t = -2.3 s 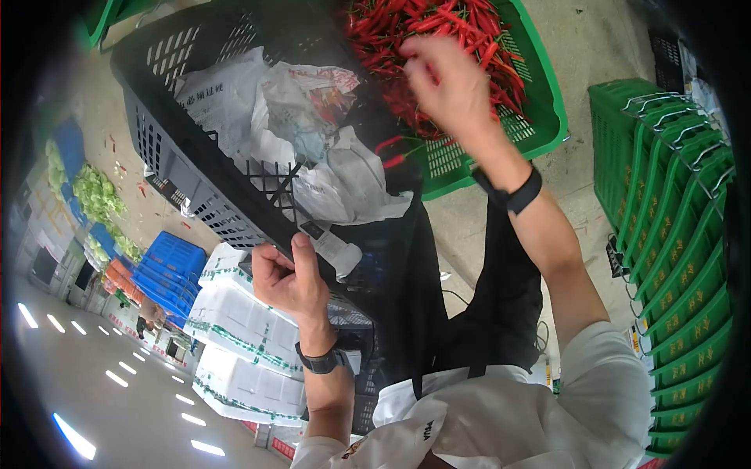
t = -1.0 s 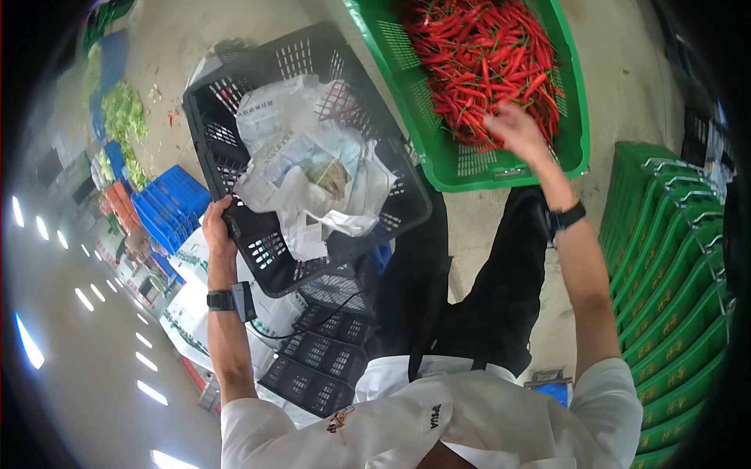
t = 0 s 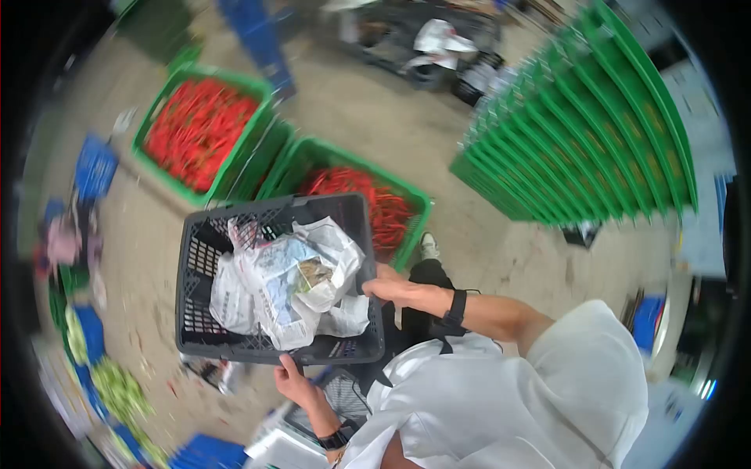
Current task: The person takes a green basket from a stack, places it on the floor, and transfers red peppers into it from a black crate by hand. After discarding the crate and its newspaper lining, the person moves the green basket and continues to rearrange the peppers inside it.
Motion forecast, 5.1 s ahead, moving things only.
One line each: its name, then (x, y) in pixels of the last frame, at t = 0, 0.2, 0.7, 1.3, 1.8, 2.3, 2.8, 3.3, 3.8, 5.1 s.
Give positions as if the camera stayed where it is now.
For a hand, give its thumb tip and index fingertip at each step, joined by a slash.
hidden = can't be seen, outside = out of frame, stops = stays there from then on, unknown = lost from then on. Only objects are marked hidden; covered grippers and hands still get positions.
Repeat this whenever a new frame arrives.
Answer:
black plastic crate lined with newspaper: (279, 281) (284, 270) (285, 287) (105, 366) (234, 314) (281, 300) (269, 306) (269, 306) (269, 306) hidden
pile of red chili peppers: (361, 205) (361, 205) (361, 205) (361, 205) (361, 205) (361, 205) (361, 205) (361, 205) (361, 205) (101, 314)
left hand: (285, 357)/(293, 364) (269, 375)/(272, 380) (173, 379)/(175, 372) (67, 328)/(69, 329) (114, 373)/(115, 371) (153, 461)/(155, 461) outside outside outside (99, 368)/(104, 368)
right hand: (365, 288)/(360, 273) (353, 329)/(353, 315) (265, 417)/(276, 401) unknown

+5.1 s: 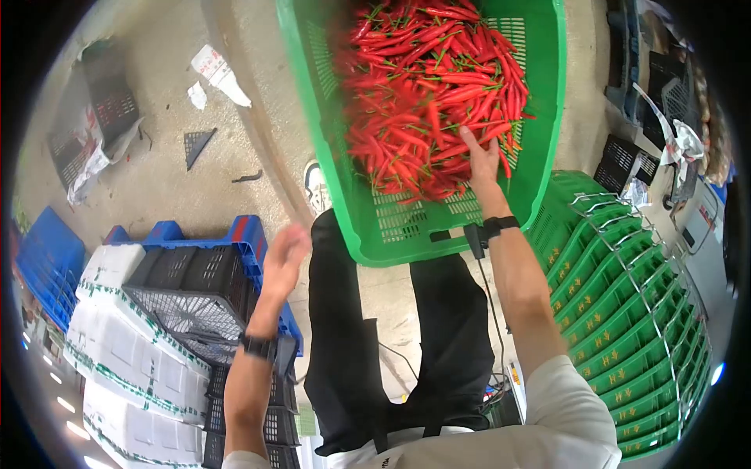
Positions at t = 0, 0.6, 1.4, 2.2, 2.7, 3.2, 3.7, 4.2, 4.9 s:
pile of red chili peppers: (428, 100) (421, 95) (411, 98) (411, 93) (408, 89) (415, 94) (414, 97) (413, 105) (420, 118)
left hand: (306, 242)/(298, 228) (319, 406)/(322, 401) (325, 418)/(328, 413) (320, 421)/(321, 414) (322, 421)/(320, 410) (320, 416)/(320, 408) (319, 416)/(321, 409) (322, 414)/(324, 410) (336, 427)/(337, 420)
right hand: (465, 130)/(483, 126) (424, 63)/(447, 49) (427, 31)/(437, 38) (429, 128)/(445, 100) (423, 6)/outside (436, 30)/outside (450, 31)/outside (447, 162)/(475, 132) (433, 193)/(419, 182)

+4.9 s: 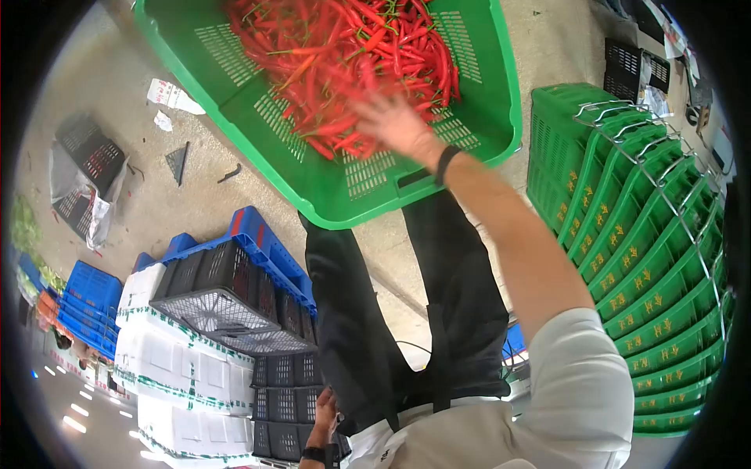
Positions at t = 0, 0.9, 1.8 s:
pile of red chili peppers: (346, 61) (359, 73) (359, 73)
left hand: (336, 392)/(339, 385) (355, 420)/(354, 419) (424, 430)/(421, 416)
right hand: (380, 130)/(362, 123) (336, 202)/(321, 176) (498, 177)/(496, 156)

